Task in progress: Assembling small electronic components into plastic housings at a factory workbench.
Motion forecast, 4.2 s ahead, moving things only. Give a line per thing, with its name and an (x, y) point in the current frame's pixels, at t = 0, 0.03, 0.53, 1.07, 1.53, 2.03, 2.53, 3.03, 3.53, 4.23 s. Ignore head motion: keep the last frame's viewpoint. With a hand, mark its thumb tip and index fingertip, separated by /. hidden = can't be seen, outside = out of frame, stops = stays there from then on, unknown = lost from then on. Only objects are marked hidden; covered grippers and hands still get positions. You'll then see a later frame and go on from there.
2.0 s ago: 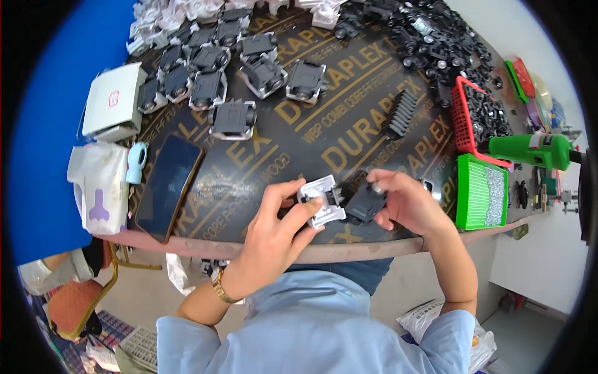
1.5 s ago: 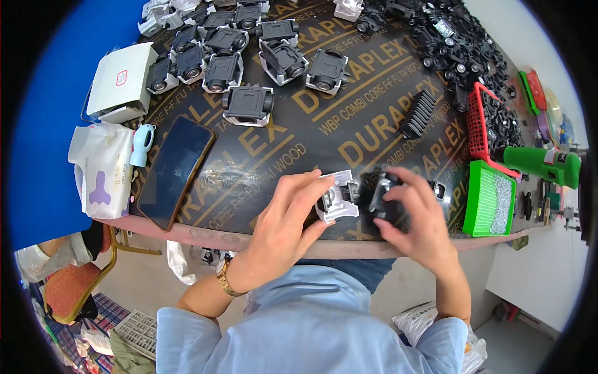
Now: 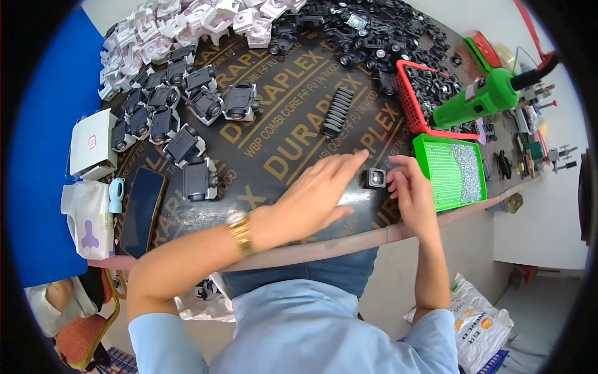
white plastic housing: hidden hidden hidden hidden hidden (302, 190) (304, 190) (303, 184) (299, 190) (304, 206)
black square insert: hidden hidden (372, 178) (393, 187) (400, 180) (381, 189) (322, 179) (321, 177) (316, 186) (325, 192)
left hand: (338, 213)/(356, 162) (349, 205)/(366, 155) (360, 192)/(384, 145) (316, 85)/(314, 77) (254, 25)/(251, 25) (281, 215)/(284, 205) (301, 217)/(304, 152) (298, 207)/(290, 147) (292, 195)/(297, 155) (288, 196)/(300, 180)
right hand: (399, 175)/(392, 162) (398, 175)/(391, 161) (378, 181)/(382, 173) (402, 181)/(408, 179) (405, 177)/(409, 174) (380, 191)/(388, 185) (326, 177)/(337, 174) (324, 174)/(335, 171) (317, 186)/(332, 186) (328, 193)/(342, 197)

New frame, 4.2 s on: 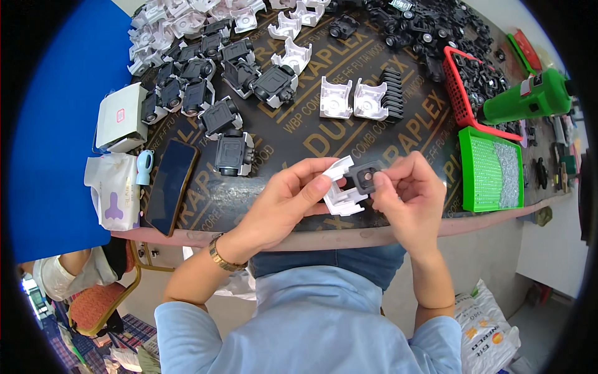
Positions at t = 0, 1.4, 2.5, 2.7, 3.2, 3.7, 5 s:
white plastic housing: (342, 189) (333, 196) (329, 198) (324, 204) (328, 207) (323, 198) (315, 207)
black wheeled chassis: hidden hidden hidden hidden (428, 71) (427, 90) (326, 193)
black square insert: (366, 177) (318, 197) (322, 204) (317, 211) (319, 211) (311, 202) hidden
left hand: (326, 177)/(340, 162) (328, 202)/(333, 166) (335, 210)/(335, 165) (329, 224)/(330, 167) (328, 220)/(331, 168) (315, 202)/(327, 165) (298, 175)/(334, 165)
right hand: (369, 178)/(384, 183) (499, 126)/(503, 138) (352, 200)/(356, 179) (342, 210)/(333, 182) (427, 75)/(435, 79) (421, 99)/(434, 89) (356, 226)/(342, 202)

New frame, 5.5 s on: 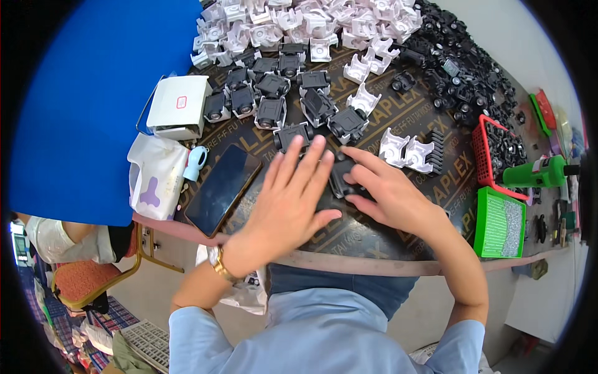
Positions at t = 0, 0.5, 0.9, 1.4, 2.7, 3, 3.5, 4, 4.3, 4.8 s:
white plastic housing: (361, 194) (352, 154) (345, 126) stops
black wheeled chassis: (343, 177) (329, 123) stops
black square insert: (444, 216) (444, 216) (444, 216) (445, 219) (404, 234) (409, 234) (408, 232) (415, 233) (412, 233) (377, 242)
white plastic housing: (393, 148) (393, 148) (392, 143) (377, 220) (379, 237) (382, 236) (382, 234) (387, 234) (386, 234) (381, 236)
assembled black and white unit: (293, 137) (293, 126) (293, 117) stops
left hand: (333, 212)/(327, 155) (323, 152)/(324, 112) (375, 167)/(391, 146) (355, 240)/(376, 218) (366, 218)/(392, 223) (368, 216)/(391, 224) (365, 213)/(391, 225) stops
right hand: (354, 201)/(356, 182) (356, 176)/(350, 149) (467, 227)/(464, 208) (442, 218)/(450, 199) (401, 236)/(408, 227) (404, 236)/(411, 227) (404, 231)/(410, 226) (413, 230)/(418, 225) (409, 230)/(416, 226) (440, 233)/(443, 221)

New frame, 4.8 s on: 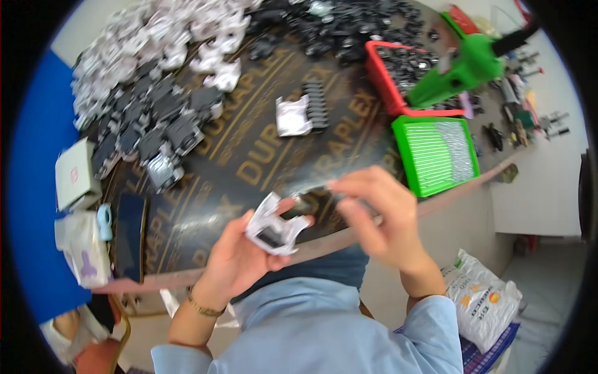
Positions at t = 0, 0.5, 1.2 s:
black square insert: (268, 237) (255, 239) (266, 237)
left hand: (244, 206)/(292, 200) (228, 200)/(287, 200) (234, 206)/(280, 202)
right hand: (347, 199)/(344, 184) (426, 98)/(434, 96) (296, 227)/(300, 219)

